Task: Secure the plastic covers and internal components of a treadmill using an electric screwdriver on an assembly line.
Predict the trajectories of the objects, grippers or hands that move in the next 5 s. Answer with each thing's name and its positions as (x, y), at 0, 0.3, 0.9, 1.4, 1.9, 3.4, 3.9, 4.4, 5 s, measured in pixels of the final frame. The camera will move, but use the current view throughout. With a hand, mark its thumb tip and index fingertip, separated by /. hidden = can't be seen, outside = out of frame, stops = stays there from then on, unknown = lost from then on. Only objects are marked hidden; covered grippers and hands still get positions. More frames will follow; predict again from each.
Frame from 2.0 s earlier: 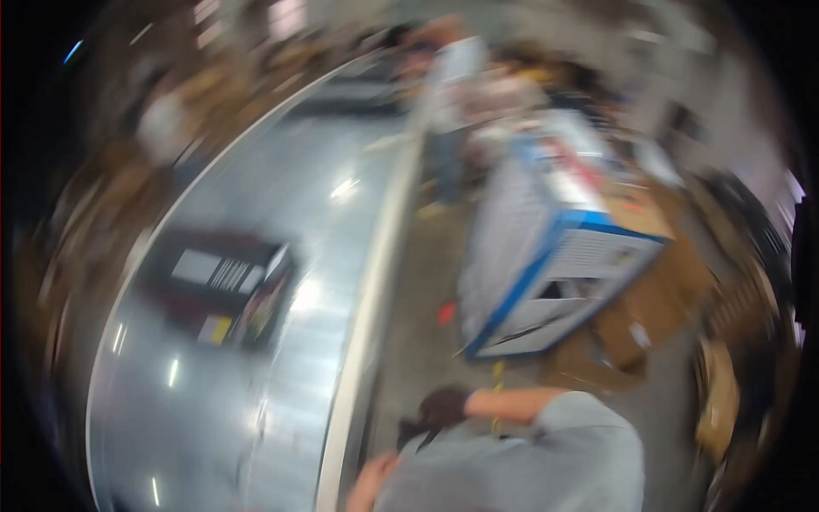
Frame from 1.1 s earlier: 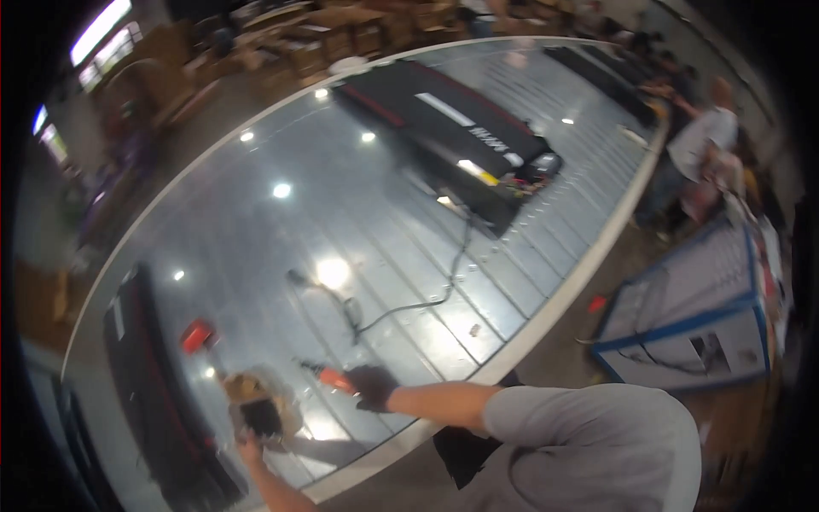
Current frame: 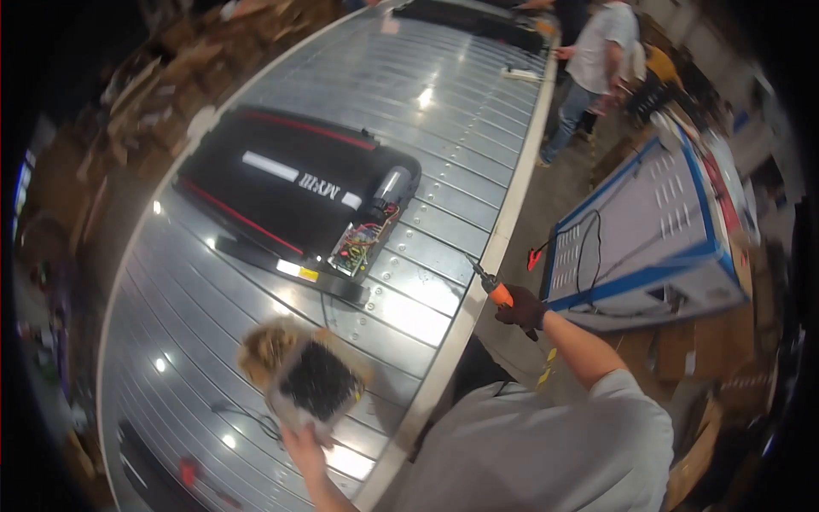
orange electric screwdriver: (499, 293) (488, 226) (461, 159) stops
cardboard box of black screws: (307, 374) (345, 189) (384, 223) stops
black treadmill with white logo: (301, 192) (301, 192) (301, 192) (296, 190) (354, 214) (364, 221) stops
black plastic motor cover: (292, 270) (292, 270) (292, 270) (292, 270) (292, 270) (292, 270) (354, 332) (367, 317) (480, 301)
left hand: (308, 425)/(297, 410) (331, 243)/(324, 240) (387, 282)/(388, 279) (349, 303)/(349, 300) (436, 346)/(449, 354) (472, 276)/(464, 274) (403, 387)/(403, 369) (403, 396)/(402, 372) (416, 394)/(393, 396)
right hand: (498, 315)/(502, 303) (490, 246)/(493, 236) (461, 175)/(467, 164) (410, 184)/(408, 187) (484, 246)/(475, 229) (477, 267)/(464, 260) (473, 282)/(452, 271) (443, 320)/(441, 315) (527, 207)/(513, 219)

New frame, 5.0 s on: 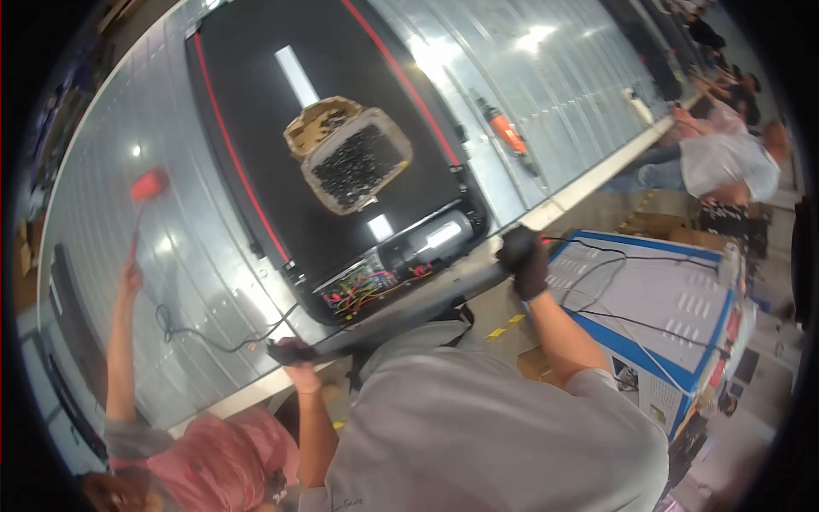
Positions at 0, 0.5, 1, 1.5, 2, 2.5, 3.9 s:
orange electric screwdriver: (508, 134) (508, 134) (508, 134) (508, 134) (508, 134) (508, 134) (476, 160)
black plastic motor cover: (409, 311) (416, 292) (429, 277) (402, 266) (395, 264) (390, 248) (381, 261)
left hand: (301, 350)/(283, 335) (330, 356)/(296, 343) (321, 350)/(286, 341) (296, 288)/(280, 306) (280, 261)/(285, 272) (288, 253)/(293, 260) (321, 189)/(318, 181)
right hand: (538, 236)/(515, 236) (546, 222)/(526, 228) (537, 218)/(516, 233) (454, 193)/(473, 170) (461, 206)/(475, 183) (478, 248)/(498, 215) (474, 182)/(480, 174)

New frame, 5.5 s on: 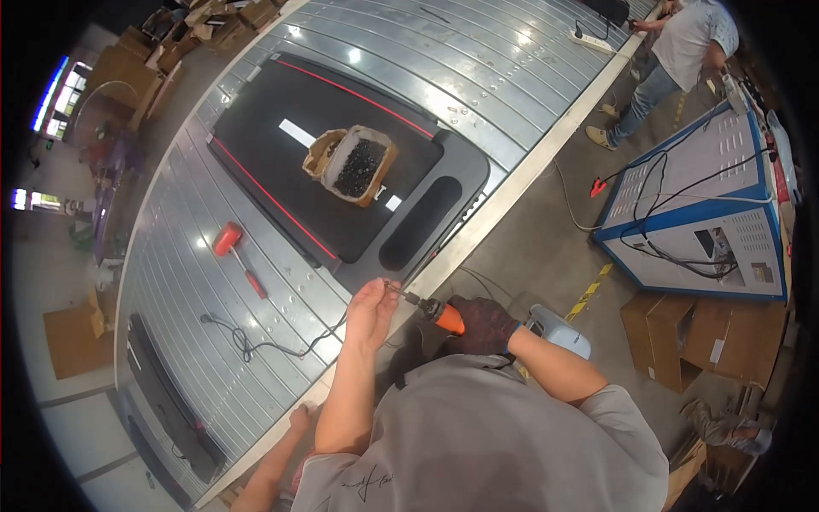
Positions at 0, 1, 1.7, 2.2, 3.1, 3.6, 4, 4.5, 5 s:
orange electric screwdriver: (447, 317) (311, 318) (316, 317) (330, 321) (343, 306) (435, 335) (408, 332) (412, 357) (432, 368)
left hand: (377, 281)/(384, 282) (339, 279)/(344, 282) (341, 282)/(346, 282) (390, 288)/(387, 253) (345, 198)/(346, 195) (336, 202)/(336, 199) (331, 201)/(329, 196) (364, 300)/(372, 301) (377, 316)/(383, 313)
right hand: (449, 338)/(452, 313) (301, 318)/(316, 315) (311, 317)/(322, 317) (319, 354)/(319, 352) (329, 300)/(342, 301) (419, 336)/(445, 326) (398, 345)/(419, 329) (405, 371)/(416, 350) (423, 380)/(426, 357)

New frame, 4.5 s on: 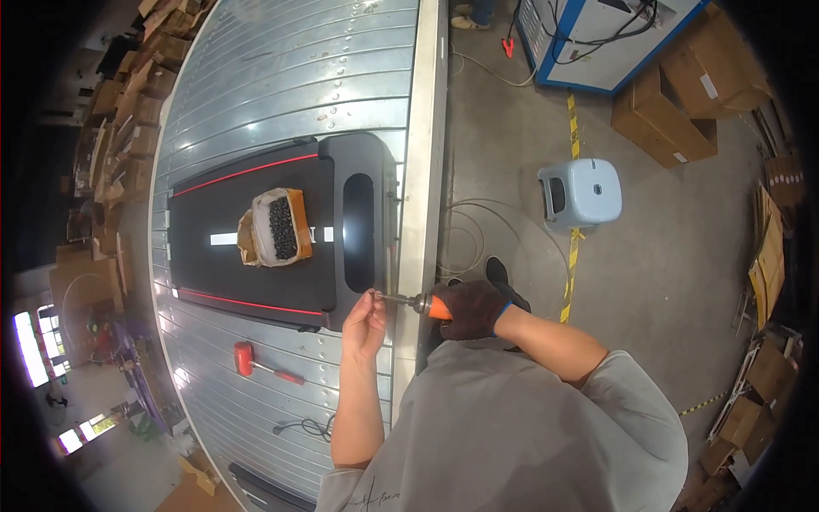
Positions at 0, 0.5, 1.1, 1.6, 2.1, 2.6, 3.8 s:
orange electric screwdriver: (436, 307) (458, 304) (442, 303) (441, 300) (447, 294) (471, 254) (426, 221)
left hand: (364, 295)/(371, 290) (386, 299)/(390, 293) (389, 294)/(394, 287) (394, 297)/(403, 293) (382, 271)/(365, 248) (293, 247)/(290, 243) (296, 233)/(296, 229)
right hand: (447, 325)/(442, 299) (470, 321)/(456, 298) (453, 320)/(448, 300) (451, 315)/(445, 296) (455, 306)/(452, 296) (470, 274)/(475, 249) (428, 241)/(431, 219)

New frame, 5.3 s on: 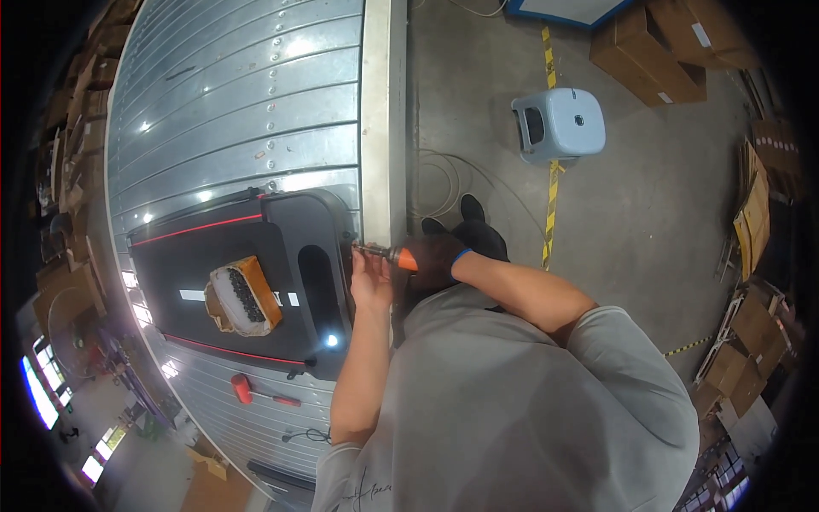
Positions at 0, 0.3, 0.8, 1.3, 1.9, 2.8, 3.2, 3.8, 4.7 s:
orange electric screwdriver: (404, 259) (400, 258) (407, 250) (425, 214) (417, 176) (314, 155) (300, 114) (293, 153) (289, 164)
left hand: (354, 252)/(357, 242) (349, 255)/(355, 246) (354, 269)/(323, 244) (265, 300)/(259, 296) (257, 292)/(255, 293) (267, 222)/(270, 213) (269, 195)/(272, 188) (294, 208)/(294, 204) (251, 243)/(256, 248)
right hand: (416, 280)/(410, 257) (416, 277)/(408, 254) (418, 267)/(411, 251) (428, 240)/(426, 209) (414, 205)/(420, 172) (332, 160)/(311, 148) (319, 102)/(304, 107) (305, 133)/(299, 148) (293, 145)/(292, 155)

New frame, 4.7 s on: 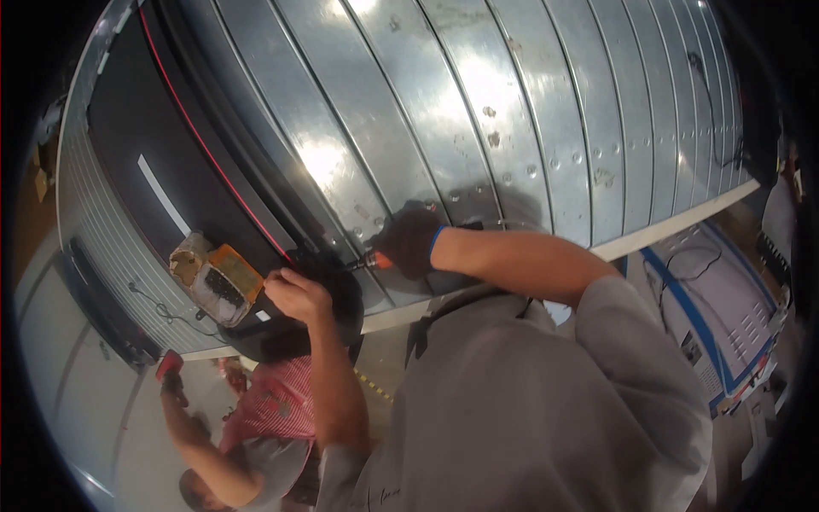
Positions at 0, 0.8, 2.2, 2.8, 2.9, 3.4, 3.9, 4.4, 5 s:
orange electric screwdriver: (381, 259) (425, 254) (664, 348) (694, 325) (702, 317) (747, 255) (771, 192) (780, 183) (780, 183)
cardboard box of black screws: (216, 280) (217, 260) hidden (762, 203) (780, 190) hidden hidden hidden hidden
left hand: (281, 275)/(278, 274) (265, 253)/(243, 260) (552, 233)/(545, 215) (734, 233)/(735, 229) (756, 218)/(757, 215) (779, 152)/(778, 141) (750, 205)/(746, 204) (739, 167)/(733, 161) (707, 170)/(704, 168)
right hand: (405, 257)/(392, 244) (442, 265)/(426, 241) (648, 351)/(666, 334) (684, 326)/(692, 318) (693, 316)/(698, 311) (742, 254)/(744, 250) (766, 193)/(768, 190) (769, 159)/(767, 155) (757, 185)/(756, 179)

